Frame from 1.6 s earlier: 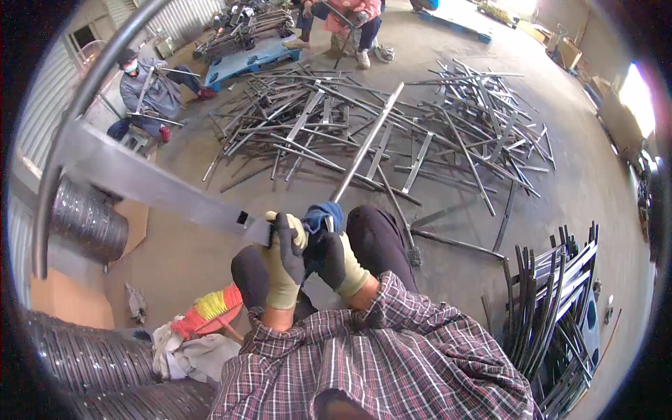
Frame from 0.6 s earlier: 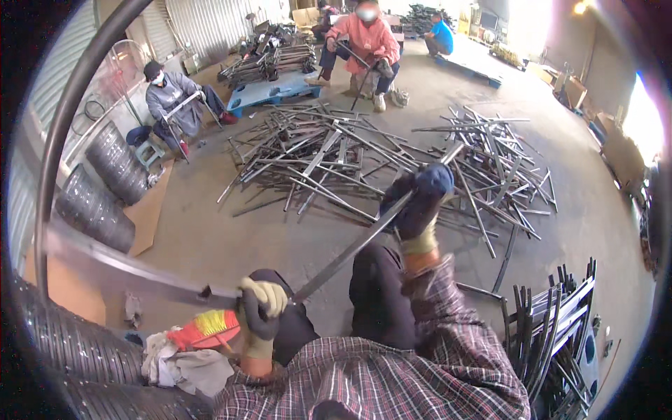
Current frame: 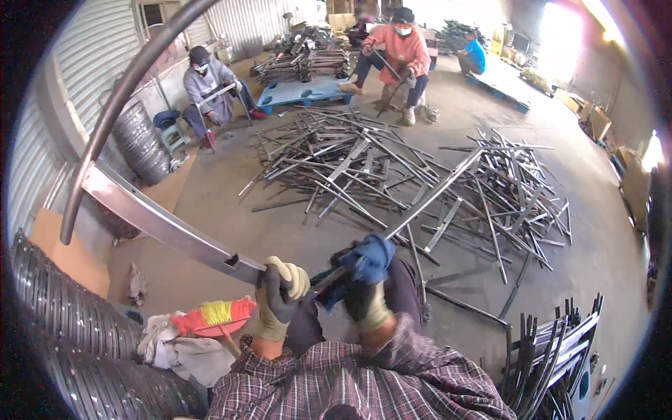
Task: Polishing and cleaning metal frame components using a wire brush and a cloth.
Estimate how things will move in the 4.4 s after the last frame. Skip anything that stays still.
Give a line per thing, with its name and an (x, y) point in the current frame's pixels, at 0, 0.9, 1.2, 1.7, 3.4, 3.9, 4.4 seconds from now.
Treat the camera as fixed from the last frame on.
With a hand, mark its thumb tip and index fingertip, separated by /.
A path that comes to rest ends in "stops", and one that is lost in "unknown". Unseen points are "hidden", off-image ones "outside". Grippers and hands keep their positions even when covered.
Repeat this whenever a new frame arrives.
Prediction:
H-shaped metal tube frame: (170, 229) (156, 264) (153, 255) (141, 236) (239, 183) (414, 181) (575, 259)
blue cloth: (365, 260) (464, 229) (495, 218) (514, 210) (439, 225) (432, 278) (527, 332)
left hand: (267, 269)/(285, 285) (227, 297)/(247, 316) (214, 296)/(233, 316) (219, 279)/(241, 300) (280, 224)/(286, 244) (417, 195)/(425, 208) (451, 239)/(458, 234)
right hand: (397, 247)/(387, 245) (462, 235)/(447, 231) (500, 219)/(491, 216) (519, 212)/(511, 210) (423, 224)/(412, 217) (425, 271)/(415, 260) (531, 325)/(533, 304)

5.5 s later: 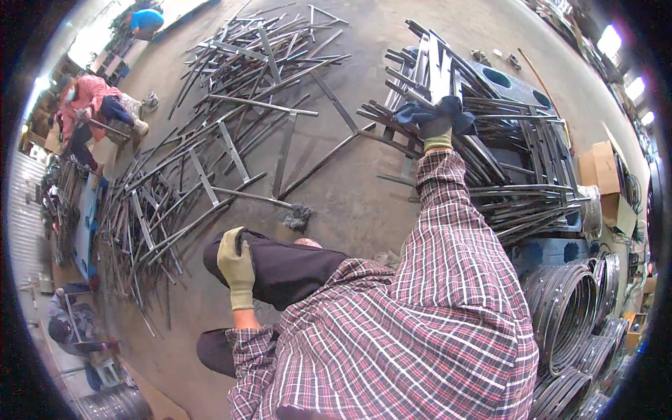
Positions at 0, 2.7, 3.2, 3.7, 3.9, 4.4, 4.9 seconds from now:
blue cloth: (441, 113) (342, 166) (293, 160) (152, 144) (105, 212) (166, 309) (199, 276)
H-shaped metal tube frame: (285, 155) (285, 155) (268, 139) (131, 188) (86, 268) (151, 364) (160, 346)
left hand: (245, 243)/(241, 230) (254, 337)/(247, 325) (256, 306)/(248, 300) (213, 298)/(199, 293) (180, 306)/(156, 305) (155, 355)/(150, 352) (158, 360)/(161, 349)
right hand: (427, 105)/(422, 102) (341, 169)/(339, 166) (289, 153)/(289, 151) (142, 121)/(138, 134) (101, 205)/(104, 205) (162, 303)/(154, 305) (198, 277)/(196, 271)

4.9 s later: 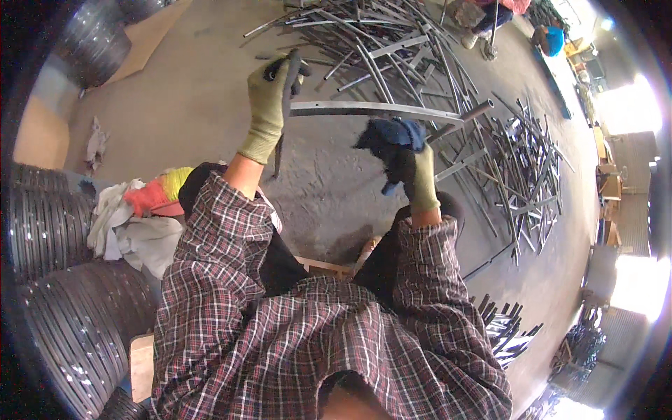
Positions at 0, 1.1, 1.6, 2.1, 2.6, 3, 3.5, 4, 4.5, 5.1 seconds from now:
blue cloth: (391, 139) (148, 81) (193, 107) (251, 102) (198, 110) (239, 154) (286, 141) (295, 109) (312, 112) (303, 112)
H-shaped metal tube frame: (376, 108) (323, 74) (375, 110) (382, 116) (356, 111) (339, 102) (398, 85) (396, 72) (397, 74) (391, 68)
steel wool scouring ball: (438, 232) (438, 232) (468, 183) (490, 141) (407, 174) stops
left hand: (291, 59)/(302, 66) (219, 172)/(219, 181) (179, 74)/(184, 67) (258, 65)/(256, 62) (188, 93)/(187, 80) (231, 105)/(231, 107) (282, 90)/(280, 74) (275, 54)/(271, 42) (286, 58)/(276, 41) (288, 58)/(279, 41)
right hand: (394, 141)/(394, 134) (404, 225)/(411, 226) (421, 214)/(421, 210) (492, 142)/(503, 131) (440, 126)/(439, 114) (435, 115)/(424, 114) (478, 135)/(466, 133) (448, 127)/(429, 124) (447, 128)/(428, 125) (456, 128)/(434, 123)

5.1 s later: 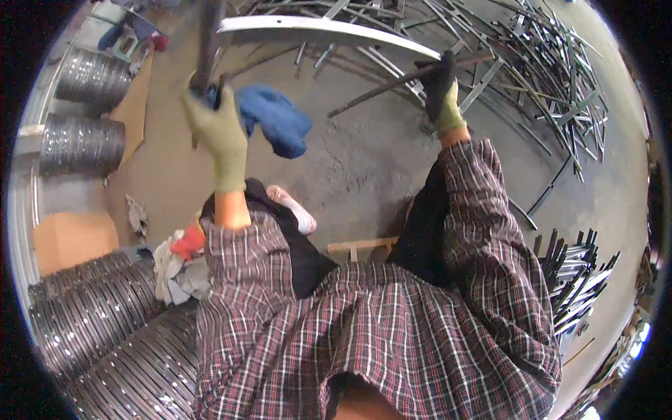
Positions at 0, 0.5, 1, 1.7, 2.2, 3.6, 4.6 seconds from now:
blue cloth: (273, 118) (273, 115) (284, 123) (290, 117) (298, 128) (291, 116) (272, 108)
H-shaped metal tube frame: (336, 28) (328, 29) outside outside outside outside (338, 22)
left hand: (228, 80)/(212, 71) (222, 82)/(207, 83) (243, 81)/(228, 88) (251, 79)/(240, 86) (263, 80)/(251, 88) (248, 77)/(232, 82) (232, 67)/(213, 65)
right hand: (453, 55)/(428, 59) (451, 51)/(437, 44) outside outside outside outside (490, 58)/(477, 43)

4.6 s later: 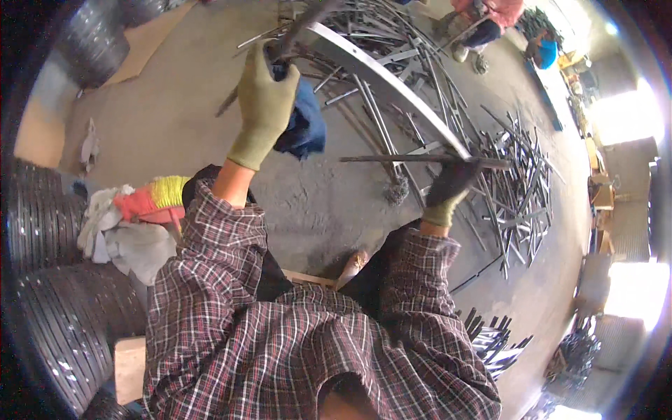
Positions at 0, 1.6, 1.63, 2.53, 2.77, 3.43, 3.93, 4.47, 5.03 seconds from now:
blue cloth: (302, 121) (287, 109) (286, 109) (290, 106) (286, 106) (348, 136) (315, 143) (301, 164) (290, 166)
H-shaped metal tube frame: (394, 84) (363, 39) (366, 49) (382, 69) (379, 63) (405, 102) (376, 125) (363, 118) (369, 154)
left hand: (294, 64)/(279, 50) (264, 60)/(249, 60) (262, 62)/(246, 63) (257, 70)/(261, 69) (258, 70)/(271, 71) (306, 83)/(301, 83) (300, 113)/(295, 111) (287, 129)/(284, 124) (287, 138)/(278, 137)
right hand: (479, 161)/(473, 147) (515, 86)/(512, 72) (510, 91)/(508, 78) (519, 113)/(533, 95) (560, 131)/(563, 108) (515, 166)/(500, 143) (461, 152)/(457, 138) (384, 188)/(380, 178) (419, 207)/(424, 204)

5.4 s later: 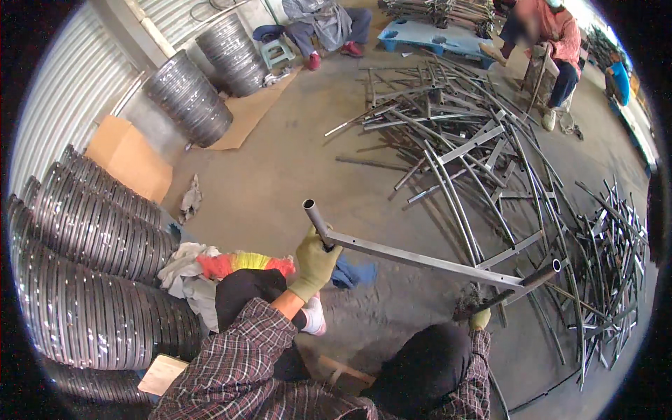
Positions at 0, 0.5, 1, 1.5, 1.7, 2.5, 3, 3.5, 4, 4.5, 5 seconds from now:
blue cloth: (353, 273) (372, 274) (376, 300) (384, 298) (378, 298) (393, 292) (389, 293) (386, 294) (382, 295) (382, 299) (375, 298)
H-shaped metal tube frame: (425, 262) (450, 274) (470, 300) (476, 299) (464, 291) (475, 289) (468, 296) (454, 296) (469, 288) (472, 297) (468, 287)
steel wool scouring ball: (470, 298) (525, 336) (376, 279) (412, 271) (444, 292) (357, 315) (357, 315) (322, 294) (371, 339) (375, 300) (431, 299)
left hand: (340, 242)/(332, 239) (366, 254)/(368, 237) (390, 265)/(392, 259) (395, 268)/(400, 261) (391, 268)/(395, 262) (398, 266)/(397, 260) (411, 275)/(413, 266) (400, 275)/(400, 273) (397, 265)/(399, 261) (400, 269)/(402, 267) (391, 268)/(394, 264)
right hand: (473, 301)/(482, 296) (530, 347)/(546, 335) (374, 283)/(379, 261) (405, 283)/(412, 257) (441, 293)/(447, 278) (490, 346)/(496, 330) (355, 311)/(358, 290) (358, 304)/(367, 296) (422, 329)/(430, 317) (416, 284)/(419, 257) (456, 284)/(465, 265)

